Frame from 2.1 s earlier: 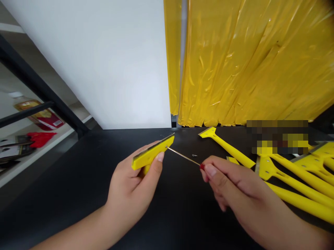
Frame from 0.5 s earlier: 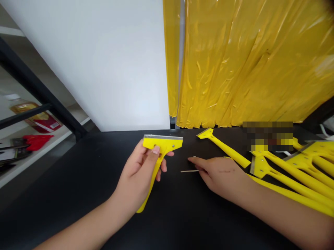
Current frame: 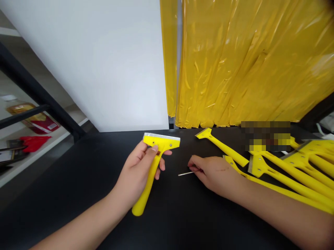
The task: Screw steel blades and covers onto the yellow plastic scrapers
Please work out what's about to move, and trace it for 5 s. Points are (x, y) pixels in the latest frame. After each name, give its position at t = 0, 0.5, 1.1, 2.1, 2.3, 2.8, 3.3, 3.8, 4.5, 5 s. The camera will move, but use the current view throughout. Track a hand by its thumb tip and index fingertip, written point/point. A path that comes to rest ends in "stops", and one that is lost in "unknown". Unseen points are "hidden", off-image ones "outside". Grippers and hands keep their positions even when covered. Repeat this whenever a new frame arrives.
yellow plastic scraper: (153, 167) (169, 189) (186, 181) (168, 186) (159, 174) (155, 168) stops
small red-handled screwdriver: (193, 172) (210, 146) (213, 153) (215, 147) (208, 132) (209, 144) (209, 145) (209, 146) (212, 145) (212, 144)
left hand: (161, 144)/(164, 145) (182, 164)/(185, 174) (188, 176)/(189, 171) (182, 166)/(180, 168) (171, 153)/(170, 158) (166, 147)/(163, 151) stops
right hand: (194, 169)/(191, 170) (194, 153)/(196, 159) (197, 164)/(187, 168) (202, 152)/(193, 155) (206, 140)/(201, 137) (203, 147)/(202, 147) (203, 149)/(202, 150) (203, 150)/(203, 151) (206, 148)/(207, 150) (207, 147)/(208, 149)

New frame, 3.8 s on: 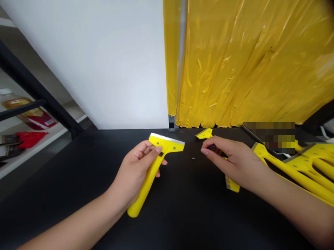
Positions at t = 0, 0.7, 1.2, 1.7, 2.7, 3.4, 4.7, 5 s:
yellow plastic scraper: (153, 169) (154, 168) (154, 169) (158, 182) (168, 200) stops
small red-handled screwdriver: (210, 147) (213, 146) (214, 146) (215, 149) (204, 159) (204, 160) (207, 159) (207, 164)
small steel screw: (193, 158) (193, 158) (197, 159) (193, 164) (180, 175) stops
left hand: (164, 145)/(159, 152) (164, 145)/(161, 152) (164, 146)/(161, 153) (170, 158)/(168, 162) (184, 178)/(184, 181) (185, 181)/(185, 183) (183, 176)/(182, 178) (181, 174)/(182, 175)
right hand: (204, 151)/(203, 153) (207, 149)/(207, 151) (208, 148)/(209, 150) (216, 141)/(216, 145) (207, 152)/(207, 156) (205, 155)/(205, 157) (210, 151)/(210, 156) (212, 161)/(210, 162)

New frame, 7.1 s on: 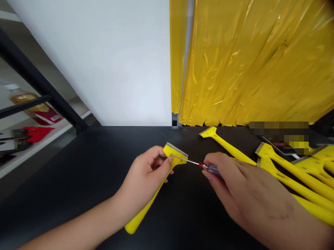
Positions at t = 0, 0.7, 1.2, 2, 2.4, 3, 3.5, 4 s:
yellow plastic scraper: (160, 186) (158, 179) (158, 182) (159, 185) (158, 186) (159, 189) (152, 176) (160, 172)
small red-handled screwdriver: (201, 165) (200, 166) (200, 163) (199, 158) (199, 163) (198, 164) (195, 167) (205, 164)
small steel screw: (171, 155) (169, 152) (169, 151) (169, 152) (169, 152) (169, 151) (166, 148) (164, 145)
left hand: (175, 159)/(172, 162) (173, 155)/(172, 158) (172, 155)/(171, 159) (173, 156)/(170, 159) (172, 156)/(170, 159) (172, 157)/(171, 160) (168, 150)/(166, 149) (171, 148)/(169, 151)
right hand: (209, 172)/(209, 173) (202, 173)/(203, 171) (202, 169)/(201, 166) (205, 164)/(201, 157) (202, 165)/(201, 169) (201, 165)/(201, 176) (199, 166)/(199, 181) (210, 160)/(200, 158)

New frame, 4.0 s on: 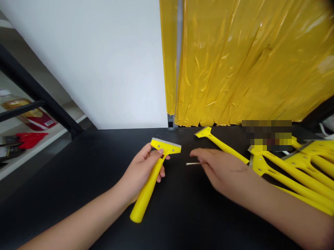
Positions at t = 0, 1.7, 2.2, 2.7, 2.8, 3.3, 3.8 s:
yellow plastic scraper: (155, 173) (160, 173) (161, 171) (173, 159) (173, 161) stops
small red-handled screwdriver: (200, 163) (249, 118) (201, 137) (211, 123) (208, 127) (208, 131) (207, 133)
small steel screw: (159, 146) (167, 147) (166, 144) (179, 135) (181, 137) stops
left hand: (166, 149)/(164, 152) (173, 155)/(174, 158) (176, 153)/(173, 159) (186, 142)/(182, 148) (187, 143)/(184, 150) (187, 146)/(184, 153) (187, 146)/(184, 154)
right hand: (204, 159)/(195, 157) (245, 122)/(247, 118) (195, 133)/(193, 134) (200, 111)/(216, 123) (198, 114)/(215, 126) (199, 123)/(213, 131) (196, 129)/(208, 136)

